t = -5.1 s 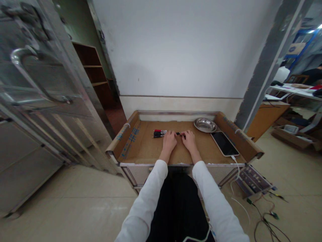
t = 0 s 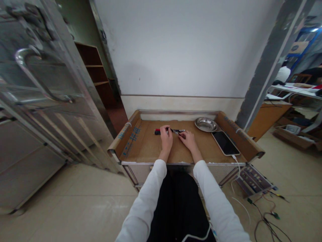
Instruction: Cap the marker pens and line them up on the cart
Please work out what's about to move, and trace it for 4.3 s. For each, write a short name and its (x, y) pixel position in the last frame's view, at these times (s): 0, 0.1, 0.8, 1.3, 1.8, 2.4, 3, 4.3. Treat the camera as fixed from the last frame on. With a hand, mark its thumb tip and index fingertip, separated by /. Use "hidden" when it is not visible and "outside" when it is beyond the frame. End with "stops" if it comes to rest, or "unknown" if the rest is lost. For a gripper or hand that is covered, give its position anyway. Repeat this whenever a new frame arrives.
left hand: (169, 129)/(169, 127) (169, 129)/(170, 127) (175, 133)/(176, 133) (167, 136)/(172, 133) (171, 138)/(175, 137) (176, 136)/(176, 137) stops

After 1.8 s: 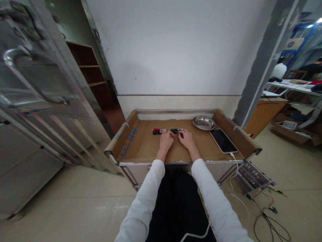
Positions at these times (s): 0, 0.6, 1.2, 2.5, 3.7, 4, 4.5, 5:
black marker pen: (158, 133) (158, 133) (158, 133) (158, 133) (160, 132) (161, 131) (173, 131) (174, 132)
left hand: (169, 137)/(174, 136) (174, 135)/(174, 136) (175, 135)/(176, 134) (174, 133)/(174, 134) (163, 133)/(161, 131) (164, 133)/(163, 132) (176, 132)/(175, 128) (173, 129)/(170, 125)

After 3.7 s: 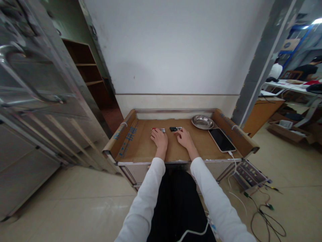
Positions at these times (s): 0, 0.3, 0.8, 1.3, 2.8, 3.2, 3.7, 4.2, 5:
black marker pen: (159, 131) (160, 131) (172, 130) (174, 131) stops
left hand: (162, 133)/(160, 131) (163, 132)/(162, 131) (175, 131)/(174, 127) (172, 129)/(169, 125) (166, 127)/(164, 125) (164, 127)/(163, 125) (177, 136)/(177, 135) (174, 132)/(175, 132) (174, 133)/(175, 133)
right hand: (179, 136)/(175, 134) (180, 135)/(176, 130) (178, 133)/(176, 131) (177, 135)/(175, 133) (176, 133)/(175, 132) (177, 132)/(177, 132) (183, 128)/(183, 130) (182, 129)/(181, 130) (179, 133)/(177, 131)

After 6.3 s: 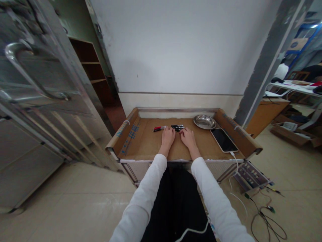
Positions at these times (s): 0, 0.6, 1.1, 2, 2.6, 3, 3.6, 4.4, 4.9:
black marker pen: (159, 130) (159, 130) (161, 129) (169, 126) (171, 126) (176, 129) (176, 130) stops
left hand: (173, 130)/(173, 131) (165, 132)/(162, 129) (165, 132)/(162, 129) (170, 127)/(170, 127) (172, 127)/(172, 127) (176, 129)/(176, 127) (172, 126)/(171, 122) (177, 133)/(177, 133) (173, 133)/(176, 132)

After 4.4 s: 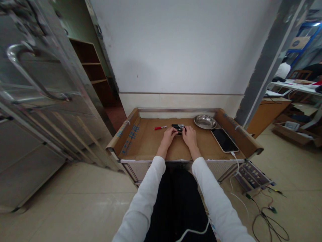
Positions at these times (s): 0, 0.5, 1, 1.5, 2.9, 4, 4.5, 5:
red marker pen: (160, 128) (160, 128) (160, 128) (160, 128) (161, 128) (174, 130) (176, 130) (179, 131)
left hand: (177, 133)/(177, 133) (173, 133)/(176, 132) (178, 132)/(179, 131) (175, 134)/(177, 133) (166, 131)/(165, 126) (176, 130)/(173, 123) (172, 127)/(169, 122) (167, 127)/(168, 125)
right hand: (184, 129)/(183, 129) (182, 131)/(181, 130) (180, 133)/(177, 132) (182, 134)/(178, 131) (182, 135)/(177, 135) (179, 133)/(176, 131) (179, 132)/(176, 130) (182, 130)/(179, 129)

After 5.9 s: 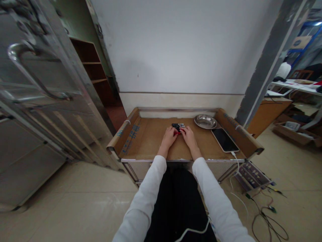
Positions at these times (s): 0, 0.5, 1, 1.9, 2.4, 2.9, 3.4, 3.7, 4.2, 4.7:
left hand: (177, 134)/(178, 134) (174, 132)/(176, 132) (176, 134)/(177, 134) (168, 131)/(169, 130) (167, 131)/(168, 129) (167, 131)/(168, 130) (176, 135)/(178, 133) (177, 134)/(177, 134) (176, 130)/(177, 129) (176, 130)/(176, 127)
right hand: (181, 130)/(178, 129) (179, 133)/(177, 131) (182, 134)/(178, 131) (189, 133)/(188, 131) (188, 133)/(187, 130) (188, 133)/(187, 130) (184, 133)/(181, 133) (182, 135)/(181, 133) (182, 129)/(179, 128) (179, 131)/(176, 129)

